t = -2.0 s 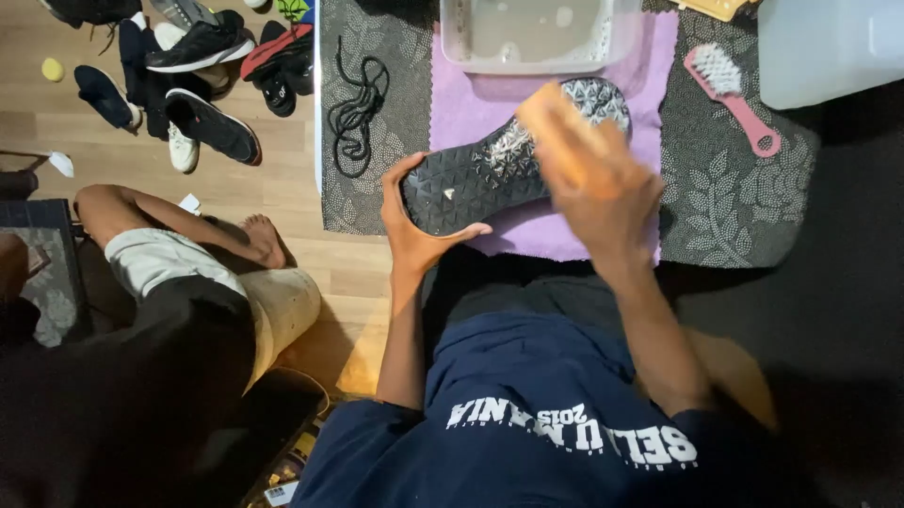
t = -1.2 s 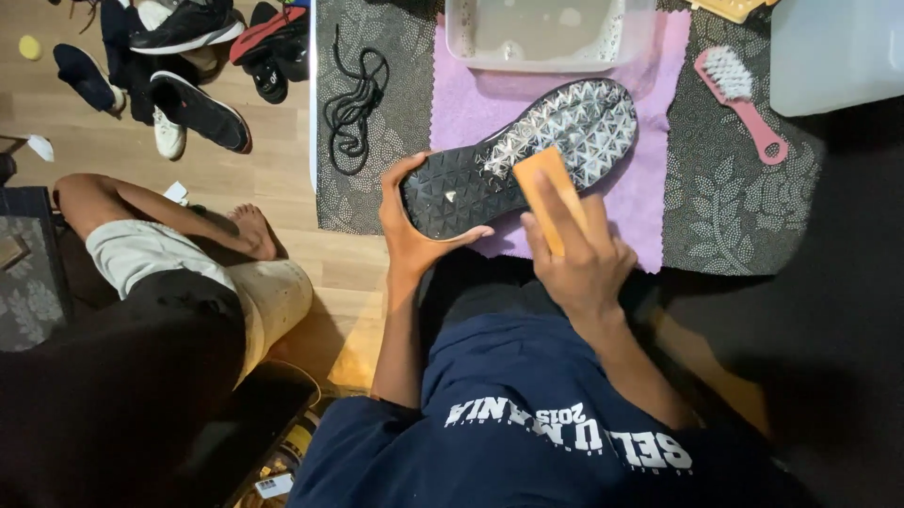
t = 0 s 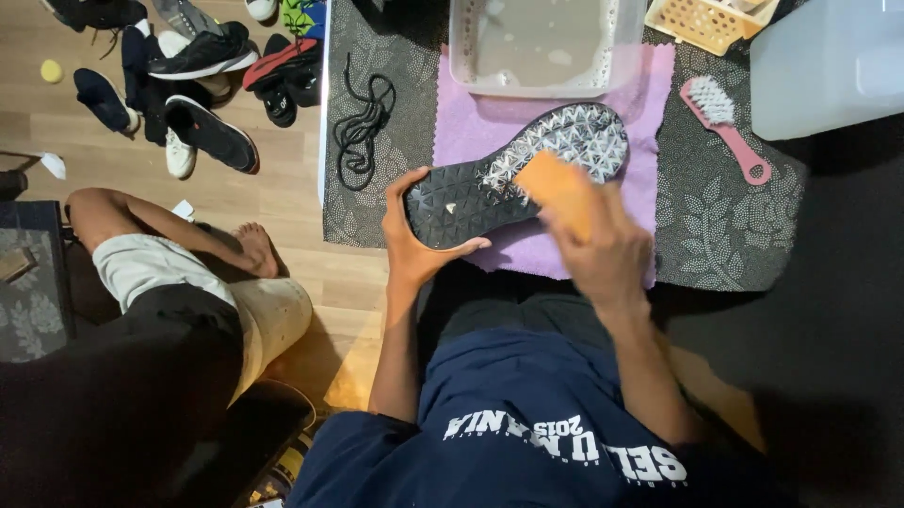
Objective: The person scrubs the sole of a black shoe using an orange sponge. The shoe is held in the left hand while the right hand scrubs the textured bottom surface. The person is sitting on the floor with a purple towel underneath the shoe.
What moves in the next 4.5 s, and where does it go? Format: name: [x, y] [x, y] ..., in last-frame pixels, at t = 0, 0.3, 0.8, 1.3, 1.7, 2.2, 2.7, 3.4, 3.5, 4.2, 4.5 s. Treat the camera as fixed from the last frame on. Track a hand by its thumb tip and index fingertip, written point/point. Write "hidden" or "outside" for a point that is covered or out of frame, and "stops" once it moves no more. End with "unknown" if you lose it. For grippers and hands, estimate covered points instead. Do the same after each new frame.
orange scrubbing sponge brush: [561, 195] [573, 175] [538, 206] [557, 205] [607, 156] [622, 162] [609, 218] [637, 134] [632, 147] [575, 234] [615, 170]
right hand: [542, 212]/[578, 174] [558, 195]/[589, 156] [520, 223]/[556, 182] [544, 225]/[569, 190] [600, 172]/[617, 140] [600, 178]/[627, 137] [593, 228]/[615, 187] [619, 146]/[645, 111] [613, 157]/[639, 122] [553, 248]/[568, 208] [591, 181]/[616, 149]

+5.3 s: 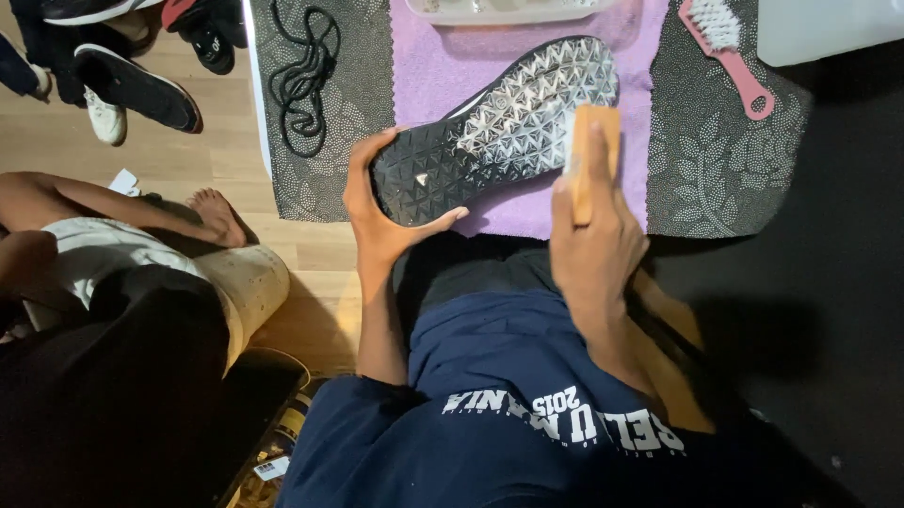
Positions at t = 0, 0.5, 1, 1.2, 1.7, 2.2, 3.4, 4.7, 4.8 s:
orange scrubbing sponge brush: [593, 162] [513, 192] [621, 84] [631, 84] [541, 196] [591, 112] [624, 94] [623, 122] [607, 156]
right hand: [568, 181]/[594, 129] [493, 213]/[498, 177] [601, 94]/[630, 55] [606, 100]/[642, 57] [521, 213]/[538, 176] [568, 128]/[587, 96] [596, 112]/[628, 76] [595, 135]/[623, 99] [579, 169]/[609, 137]

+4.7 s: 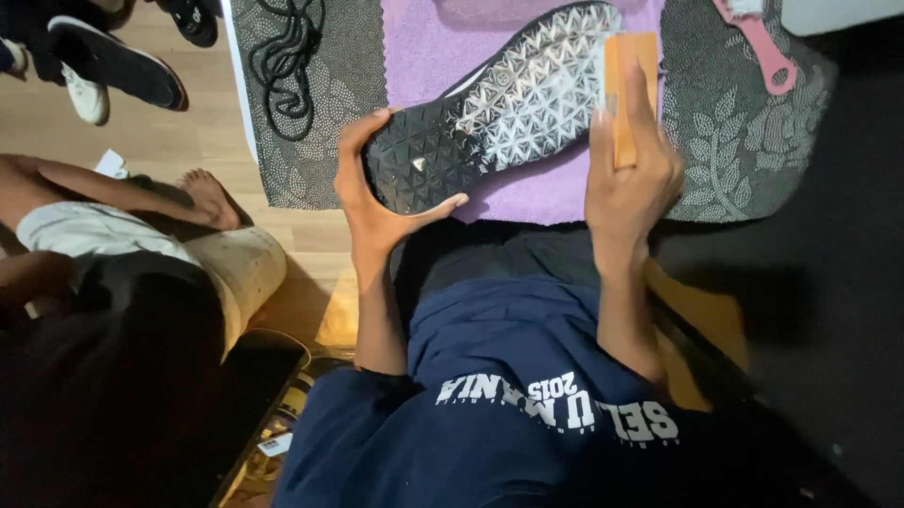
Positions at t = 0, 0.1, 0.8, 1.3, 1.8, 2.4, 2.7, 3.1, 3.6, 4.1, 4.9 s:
orange scrubbing sponge brush: [631, 99] [613, 136] [639, 56] [521, 156] [599, 81] [518, 148] [546, 73] [579, 122] [560, 74] [519, 120] [611, 70]
left hand: [463, 196]/[380, 117] [461, 196]/[380, 116] [464, 195]/[381, 121] [462, 193]/[380, 123] [462, 198]/[383, 122] [461, 197]/[380, 125] [459, 201]/[379, 124] [460, 198]/[385, 126] [461, 203]/[387, 133] stops
right hand: [600, 113]/[632, 73] [582, 150]/[615, 115] [612, 82]/[624, 43] [504, 180]/[504, 146] [573, 100]/[588, 64] [502, 165]/[497, 138] [524, 91]/[519, 61] [553, 144]/[565, 105] [537, 95]/[549, 59] [502, 143]/[506, 108] [592, 83]/[610, 43]

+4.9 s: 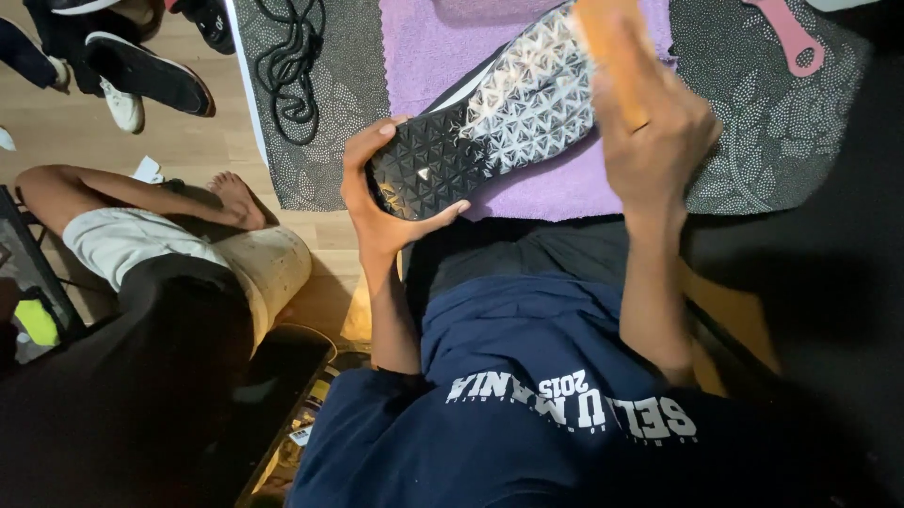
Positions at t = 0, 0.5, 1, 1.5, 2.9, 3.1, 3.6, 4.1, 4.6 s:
orange scrubbing sponge brush: [617, 58] [631, 61] [492, 158] [564, 116] [587, 80] [587, 147] [639, 62] [634, 116] [620, 103]
right hand: [597, 73]/[615, 29] [607, 78]/[638, 29] [473, 176]/[483, 137] [533, 144]/[562, 98] [558, 95]/[581, 48] [563, 157]/[579, 119] [611, 75]/[642, 31] [606, 131]/[641, 85] [585, 121]/[620, 76]

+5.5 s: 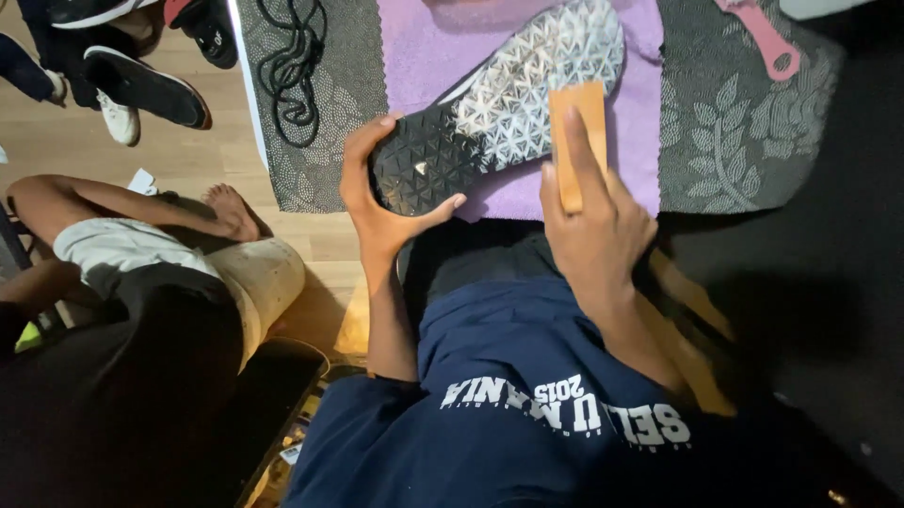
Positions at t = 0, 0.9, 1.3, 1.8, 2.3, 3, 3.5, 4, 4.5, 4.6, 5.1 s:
orange scrubbing sponge brush: [579, 145] [551, 170] [589, 74] [496, 170] [544, 87] [558, 83] [583, 70] [512, 160] [591, 80] [537, 133] [592, 75]
right hand: [550, 159]/[574, 118] [526, 189]/[549, 143] [559, 102]/[591, 51] [481, 187]/[489, 148] [511, 113]/[532, 61] [528, 110]/[546, 60] [560, 91]/[565, 50] [500, 181]/[502, 136] [553, 115]/[577, 59] [516, 158]/[528, 108] [568, 101]/[576, 49]

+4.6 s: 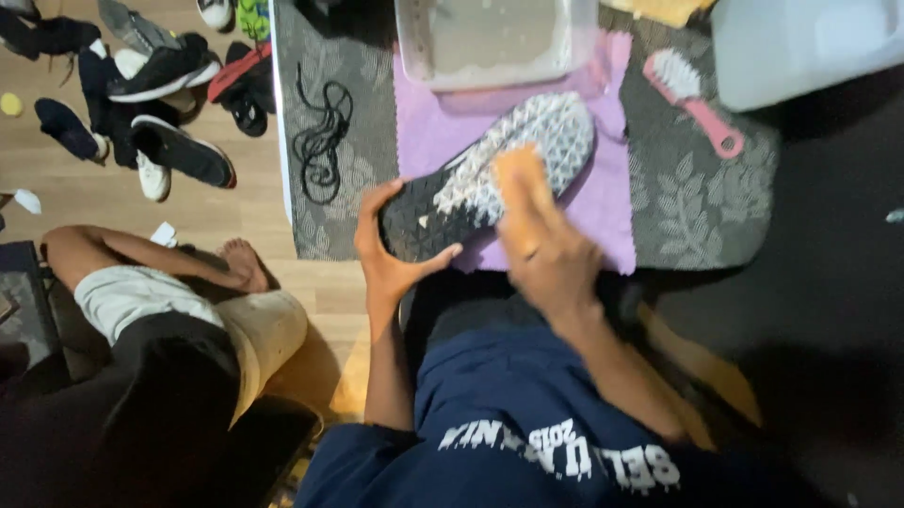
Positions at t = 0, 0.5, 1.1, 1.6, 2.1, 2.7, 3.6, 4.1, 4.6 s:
orange scrubbing sponge brush: [524, 196] [567, 152] [540, 167] [467, 227] [593, 123] [577, 188] [541, 220] [610, 122] [503, 233]
right hand: [507, 216]/[516, 176] [549, 172]/[554, 133] [531, 184]/[531, 152] [453, 244]/[458, 207] [573, 137]/[590, 100] [558, 200]/[576, 166] [519, 237]/[541, 202] [587, 133]/[618, 97] [482, 248]/[489, 211]

